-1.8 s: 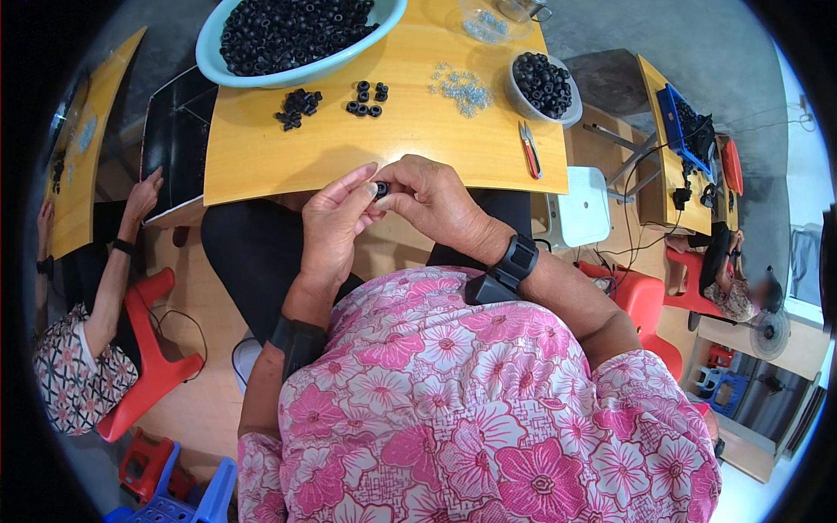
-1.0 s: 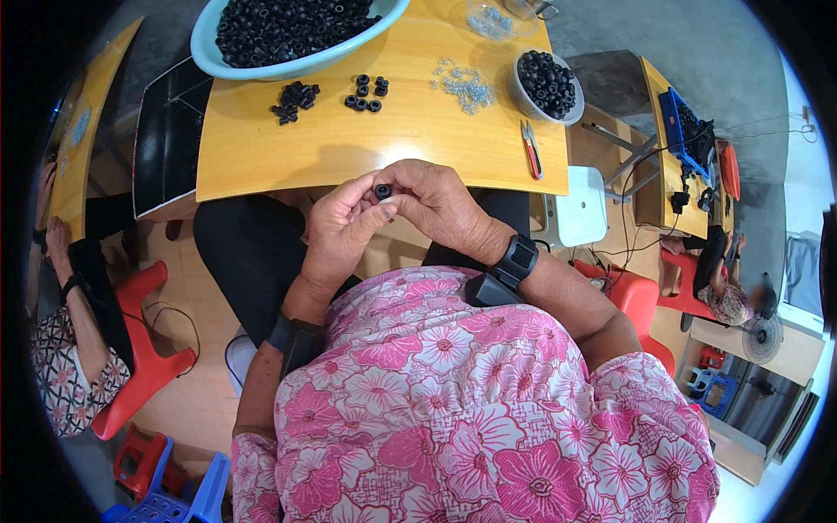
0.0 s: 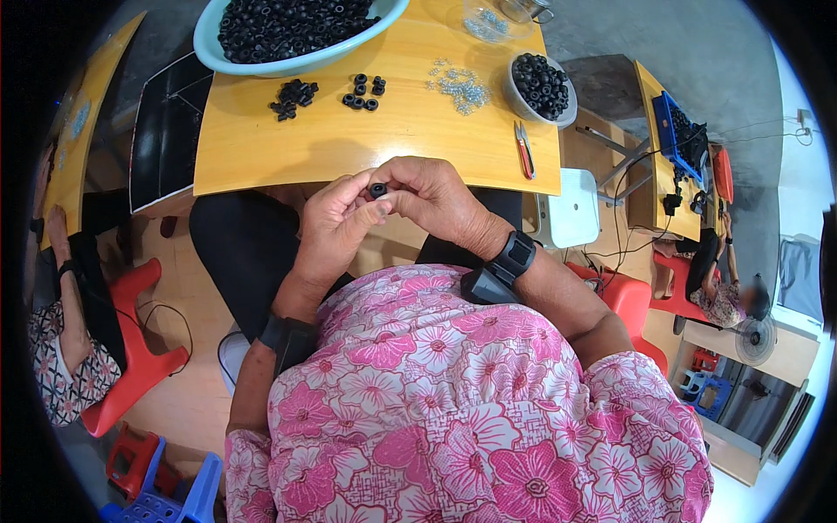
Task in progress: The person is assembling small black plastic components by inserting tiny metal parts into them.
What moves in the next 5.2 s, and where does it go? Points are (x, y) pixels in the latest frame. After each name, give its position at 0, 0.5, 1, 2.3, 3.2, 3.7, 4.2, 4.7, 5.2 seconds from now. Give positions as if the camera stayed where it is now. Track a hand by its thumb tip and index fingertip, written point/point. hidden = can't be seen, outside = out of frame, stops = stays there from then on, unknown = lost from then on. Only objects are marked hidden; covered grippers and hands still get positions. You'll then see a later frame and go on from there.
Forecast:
left hand: (384, 203)/(386, 171) (376, 204)/(381, 186) (376, 202)/(380, 190) (390, 211)/(388, 174) (386, 204)/(388, 173) (385, 201)/(386, 171) (382, 205)/(383, 191) (382, 204)/(381, 192) (385, 200)/(387, 179)
right hand: (387, 200)/(376, 187) (397, 183)/(386, 205) (400, 181)/(385, 204) (389, 206)/(383, 198) (387, 201)/(380, 193) (386, 194)/(376, 195) (402, 183)/(387, 205) (401, 181)/(386, 204) (389, 194)/(379, 198)

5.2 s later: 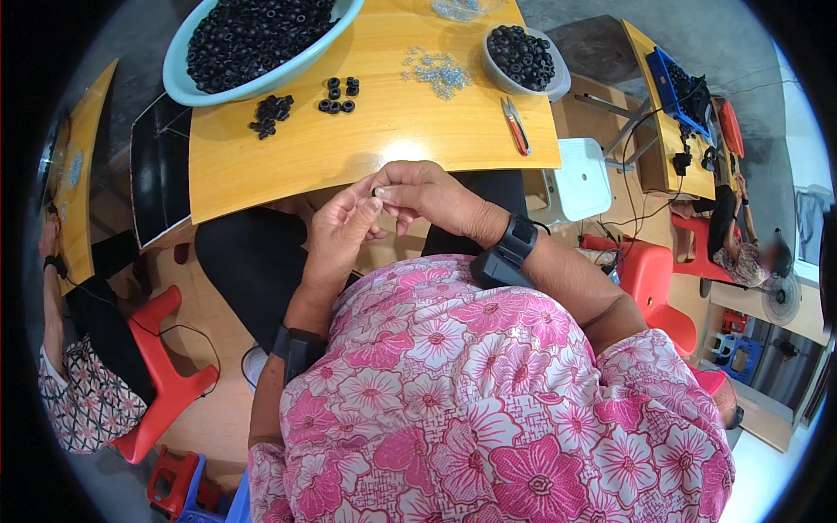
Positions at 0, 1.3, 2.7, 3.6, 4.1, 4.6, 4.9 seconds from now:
black plastic round housing: (352, 90) (352, 90) (352, 90) (352, 90) (352, 90) (367, 94) (381, 102)
left hand: (376, 200)/(377, 177) (378, 205)/(382, 180) (367, 205)/(373, 184) (400, 151)/(413, 139) (394, 148)/(400, 145) (388, 141)/(395, 136) (384, 133)/(378, 120)
right hand: (380, 193)/(371, 199) (382, 205)/(373, 195) (554, 75)/(557, 72) (409, 103)/(405, 94) (377, 102)/(362, 84) (378, 105)/(373, 90) (392, 110)/(389, 102)

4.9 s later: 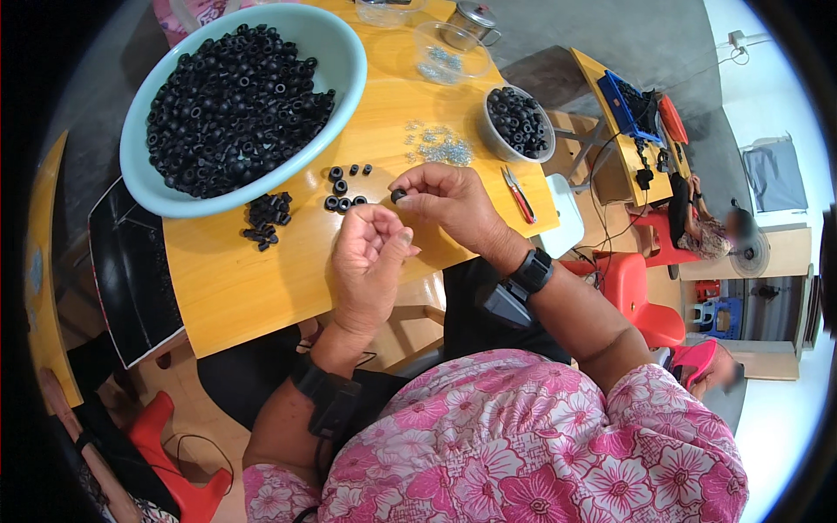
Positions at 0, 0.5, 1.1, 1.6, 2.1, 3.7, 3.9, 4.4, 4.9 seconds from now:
black plastic round housing: (398, 196) (407, 216) (410, 223) (413, 228) stops
left hand: (408, 232)/(397, 217) (402, 227)/(402, 217) (399, 227)/(410, 221) (408, 235)/(411, 228) (413, 238)/(415, 231) stops
right hand: (404, 200)/(396, 190) (415, 222)/(409, 208) (418, 231)/(406, 215) (435, 218)/(428, 206) (430, 160)/(426, 159) (426, 161)/(429, 164) stops

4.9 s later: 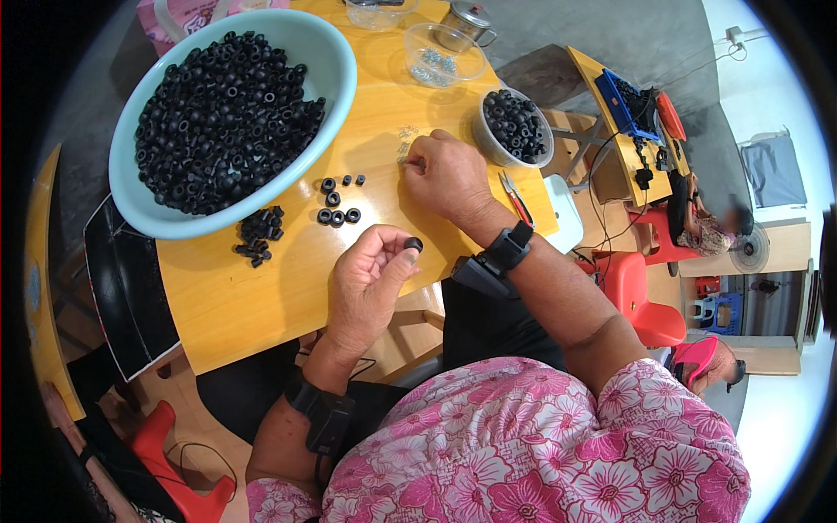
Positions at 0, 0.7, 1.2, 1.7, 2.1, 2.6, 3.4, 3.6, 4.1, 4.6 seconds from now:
black plastic round housing: (413, 245) (414, 245) (414, 244) (413, 243) (412, 244) (435, 262) (454, 311) (452, 308) (452, 304) (452, 300)
tiny metal spring: hidden hidden hidden hidden (369, 211) (369, 211) (360, 260) (356, 267) (354, 269) (365, 248)
left hand: (412, 252)/(414, 243) (414, 252)/(414, 245) (413, 252)/(414, 244) (413, 250)/(413, 243) (415, 253)/(414, 242) (428, 267)/(427, 257) (452, 316)/(447, 304) (451, 317)/(446, 304) (450, 318)/(446, 300) (451, 313)/(449, 297)
right hand: (418, 164)/(421, 168) (414, 167)/(419, 171) (417, 161)/(420, 163) (421, 166)/(423, 168) (413, 182)/(416, 178) (414, 216)/(409, 211) (377, 257)/(360, 249) (376, 262)/(354, 258) (373, 260)/(356, 259) (381, 245)/(371, 239)

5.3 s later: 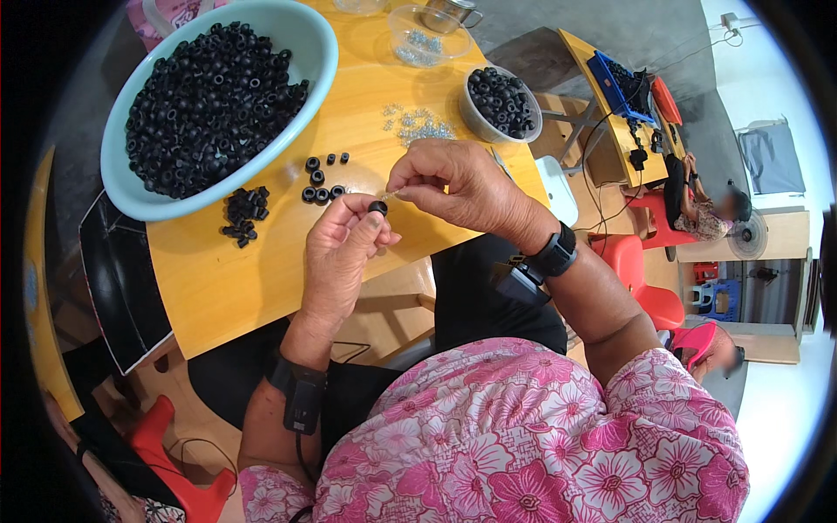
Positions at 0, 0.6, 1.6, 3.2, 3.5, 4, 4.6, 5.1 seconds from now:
black plastic round housing: (406, 239) (376, 205) (383, 215) (387, 215) stops
small black plastic plunger: (344, 158) (344, 158) (344, 158) (405, 190) (406, 203) (406, 205) (403, 208) (401, 210)
right hand: (407, 196)/(399, 185) (401, 204)/(395, 193) (394, 222)/(373, 201) (410, 198)/(401, 186) (413, 203)/(401, 194) (415, 203)/(406, 195) (410, 202)/(401, 200) (409, 203)/(401, 200)

